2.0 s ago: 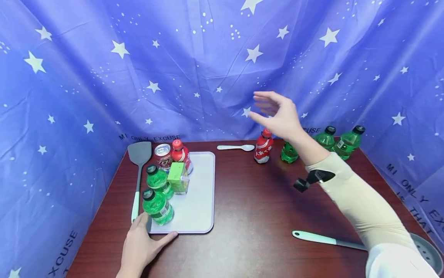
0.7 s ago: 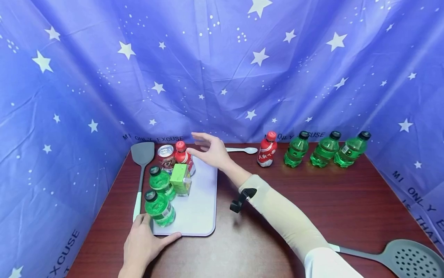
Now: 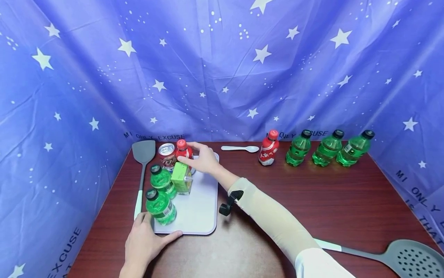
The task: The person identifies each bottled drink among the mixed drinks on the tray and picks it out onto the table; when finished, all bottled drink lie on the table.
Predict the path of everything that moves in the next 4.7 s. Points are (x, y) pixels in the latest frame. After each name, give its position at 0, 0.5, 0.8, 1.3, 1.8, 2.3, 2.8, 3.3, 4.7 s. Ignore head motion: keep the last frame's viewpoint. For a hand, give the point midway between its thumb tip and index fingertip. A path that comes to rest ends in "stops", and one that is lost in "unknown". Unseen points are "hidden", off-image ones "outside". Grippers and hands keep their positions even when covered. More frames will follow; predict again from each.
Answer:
small red bottle: (184, 154) (188, 154) (195, 148) (226, 149) (256, 152) (270, 159) (275, 166) (274, 171) (275, 172)
right hand: (184, 151) (187, 148) (196, 143) (225, 143) (257, 147) (273, 153) (278, 161) (278, 166) (267, 146)

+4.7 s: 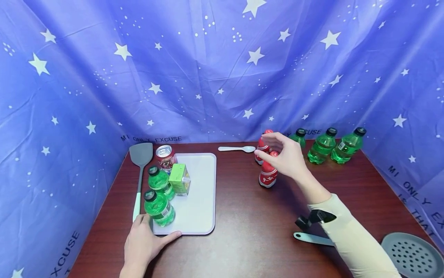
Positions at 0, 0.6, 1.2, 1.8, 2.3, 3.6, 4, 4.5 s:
green soda bottle: (160, 208) (160, 208) (160, 208) (160, 208) (159, 208) (186, 194) (209, 186) (244, 182)
right hand: (263, 145) (204, 156) (171, 187) (160, 200) (156, 205) (185, 191) (209, 186) (246, 179)

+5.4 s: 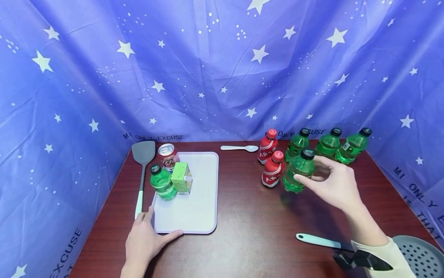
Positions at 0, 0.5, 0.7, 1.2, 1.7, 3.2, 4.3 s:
green soda bottle: (298, 172) (311, 165) (312, 167) (308, 170) stops
right hand: (306, 170) (320, 162) (320, 163) (317, 166) (315, 167) (256, 121) (169, 162)

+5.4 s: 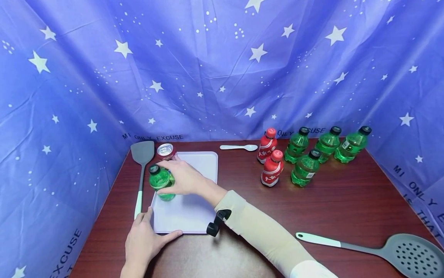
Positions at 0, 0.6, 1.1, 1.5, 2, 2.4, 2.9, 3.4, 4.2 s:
green soda bottle: (162, 183) (158, 183) (160, 160) (197, 141) (264, 114) (315, 113) (353, 125) (356, 145) (344, 165)
right hand: (158, 180) (154, 179) (158, 156) (195, 136) (268, 107) (321, 105) (366, 114) (370, 137) (353, 159)

